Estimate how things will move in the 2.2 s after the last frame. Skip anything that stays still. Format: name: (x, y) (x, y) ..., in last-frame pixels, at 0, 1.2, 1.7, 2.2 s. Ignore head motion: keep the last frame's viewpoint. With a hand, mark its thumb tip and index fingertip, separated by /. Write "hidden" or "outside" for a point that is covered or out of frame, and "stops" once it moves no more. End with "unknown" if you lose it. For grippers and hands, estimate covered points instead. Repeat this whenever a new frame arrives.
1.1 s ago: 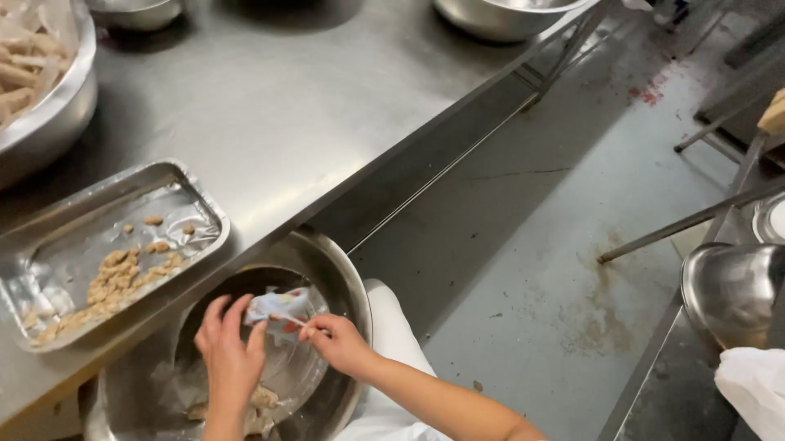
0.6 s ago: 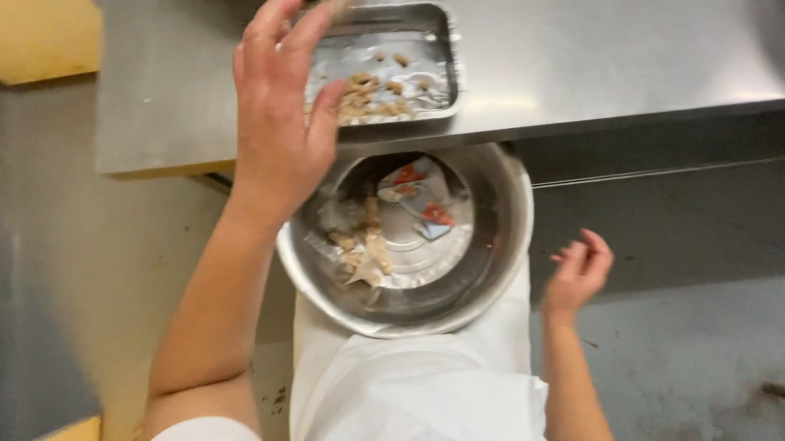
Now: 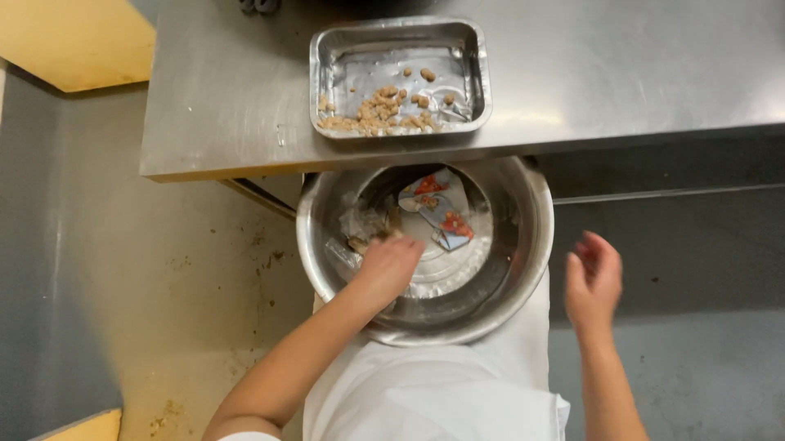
left hand: (410, 266)/(419, 250) (470, 253)/(475, 248) (431, 211)/(437, 221) (297, 157)/(286, 131)
right hand: (573, 258)/(590, 237) (470, 254)/(466, 244) (441, 251)/(429, 267) (447, 248)/(436, 248)

